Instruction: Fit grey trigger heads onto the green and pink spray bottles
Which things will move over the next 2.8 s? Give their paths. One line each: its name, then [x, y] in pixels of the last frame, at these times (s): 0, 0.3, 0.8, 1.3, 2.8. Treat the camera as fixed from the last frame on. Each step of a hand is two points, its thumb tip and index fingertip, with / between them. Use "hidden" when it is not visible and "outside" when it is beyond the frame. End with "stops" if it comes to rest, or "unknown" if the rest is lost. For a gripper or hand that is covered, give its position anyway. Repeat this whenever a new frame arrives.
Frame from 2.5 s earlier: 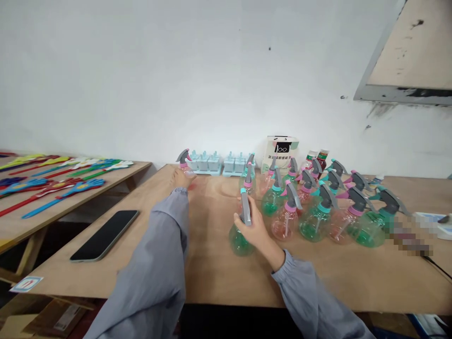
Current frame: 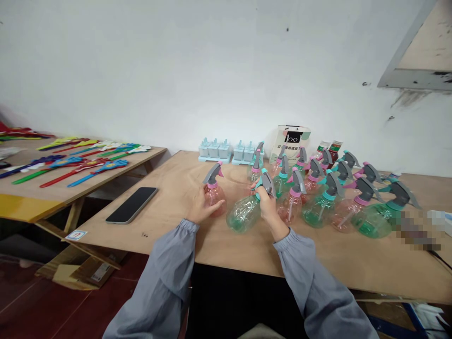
pink spray bottle with grey trigger: [214, 194] [214, 194] [215, 195] [215, 196] [229, 208]
green spray bottle with grey trigger: [246, 208] [253, 204] [258, 201] stops
left hand: [223, 201]/[212, 183] [223, 200]/[212, 183] [216, 194]/[213, 183] [227, 184]/[227, 168] [232, 186]/[234, 186]

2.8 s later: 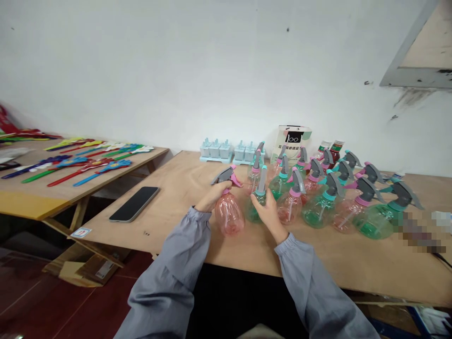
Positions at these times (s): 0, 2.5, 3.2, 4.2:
pink spray bottle with grey trigger: [228, 207] [194, 160] stops
green spray bottle with grey trigger: [258, 201] [243, 205] hidden [223, 221]
pink spray bottle with grey trigger: hidden [255, 179] [254, 175] [261, 197]
right hand: [252, 195]/[256, 191] [237, 209]/[247, 195] [246, 179]/[264, 172] [251, 205]/[264, 192]

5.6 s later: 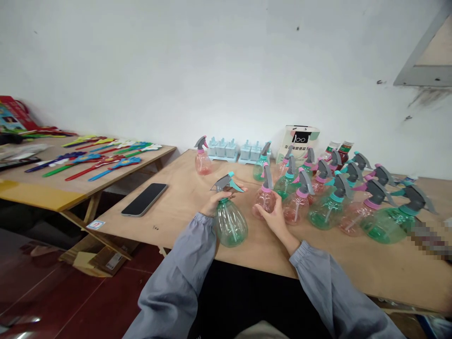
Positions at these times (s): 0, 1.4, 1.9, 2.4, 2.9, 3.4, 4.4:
green spray bottle with grey trigger: [230, 217] [190, 172] [192, 169] [196, 163] stops
pink spray bottle with grey trigger: [266, 196] [265, 198] [265, 198] [263, 199] [233, 206] [222, 208] [225, 205]
green spray bottle with grey trigger: [261, 168] [261, 168] [261, 168] [261, 168] [261, 168] [262, 166] [256, 193]
left hand: [231, 193]/[239, 187] [193, 181]/[182, 172] unknown
right hand: [257, 204]/[270, 192] [256, 206]/[268, 192] [255, 206]/[268, 192] [252, 208]/[267, 194] [252, 189]/[255, 183] [249, 171]/[269, 167] [247, 201]/[263, 188]

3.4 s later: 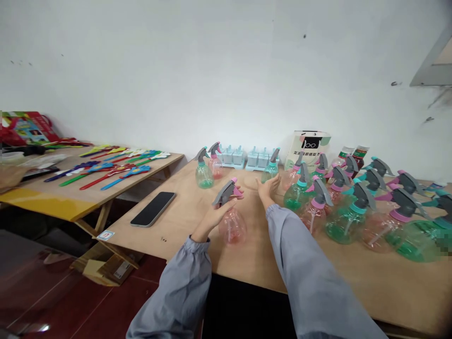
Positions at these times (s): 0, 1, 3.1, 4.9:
pink spray bottle with grey trigger: [232, 219] [235, 218] [239, 215] [188, 188]
green spray bottle with grey trigger: [270, 172] [266, 203] [272, 209] [271, 210]
left hand: [239, 197]/[239, 184] [236, 193]/[240, 186] [245, 193]/[246, 184] [193, 191]/[181, 184]
right hand: [257, 178]/[278, 173] [257, 210]/[273, 196] [263, 217]/[278, 202] [263, 218]/[278, 203]

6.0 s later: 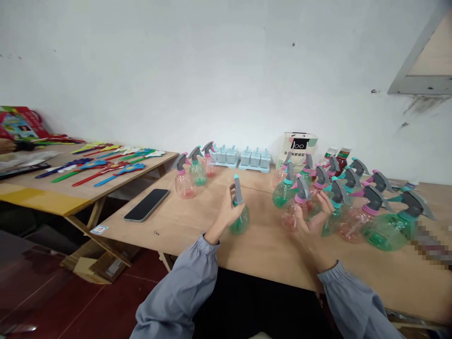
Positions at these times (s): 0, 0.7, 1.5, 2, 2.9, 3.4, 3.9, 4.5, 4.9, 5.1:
green spray bottle with grey trigger: [239, 213] [241, 215] [241, 222] [241, 222] [190, 204] [168, 197] stops
pink spray bottle with grey trigger: [295, 210] [281, 206] [280, 208] [280, 208] [281, 208] [281, 207] [280, 209] [261, 218] [252, 216] [255, 220]
left hand: [246, 204]/[238, 184] [244, 194]/[248, 186] [243, 199]/[246, 195] [239, 197]/[243, 195] unknown
right hand: [294, 208]/[314, 193] [273, 211]/[283, 197] [272, 210]/[283, 198] [273, 210]/[283, 198] [273, 211]/[283, 199] [273, 211]/[284, 200] [270, 213]/[283, 200] [271, 217]/[275, 198] [276, 190]/[291, 181] [273, 199]/[287, 187]

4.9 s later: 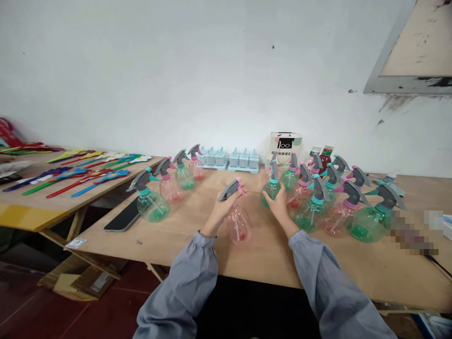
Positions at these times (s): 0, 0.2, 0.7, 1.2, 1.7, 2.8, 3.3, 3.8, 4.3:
pink spray bottle with grey trigger: [237, 218] [238, 222] [236, 222] [234, 224] [234, 218] [215, 193] [212, 169] stops
green spray bottle with grey trigger: [271, 190] [267, 196] [267, 200] [267, 200] [267, 200] [266, 201] [263, 201] [258, 202] [238, 208]
left hand: [244, 191]/[242, 184] [245, 193]/[247, 190] [243, 189]/[240, 196] [239, 185]/[238, 193] [231, 181]/[235, 188] [222, 194]/[212, 178] [222, 171]/[213, 167] [219, 170]/[218, 170] [253, 194]/[248, 177]
right hand: [263, 190]/[278, 180] [261, 199]/[274, 186] [262, 203]/[274, 190] [262, 204]/[274, 190] [262, 204]/[274, 190] [262, 204]/[274, 190] [258, 208]/[268, 193] [250, 211]/[264, 195] [264, 184]/[269, 178]

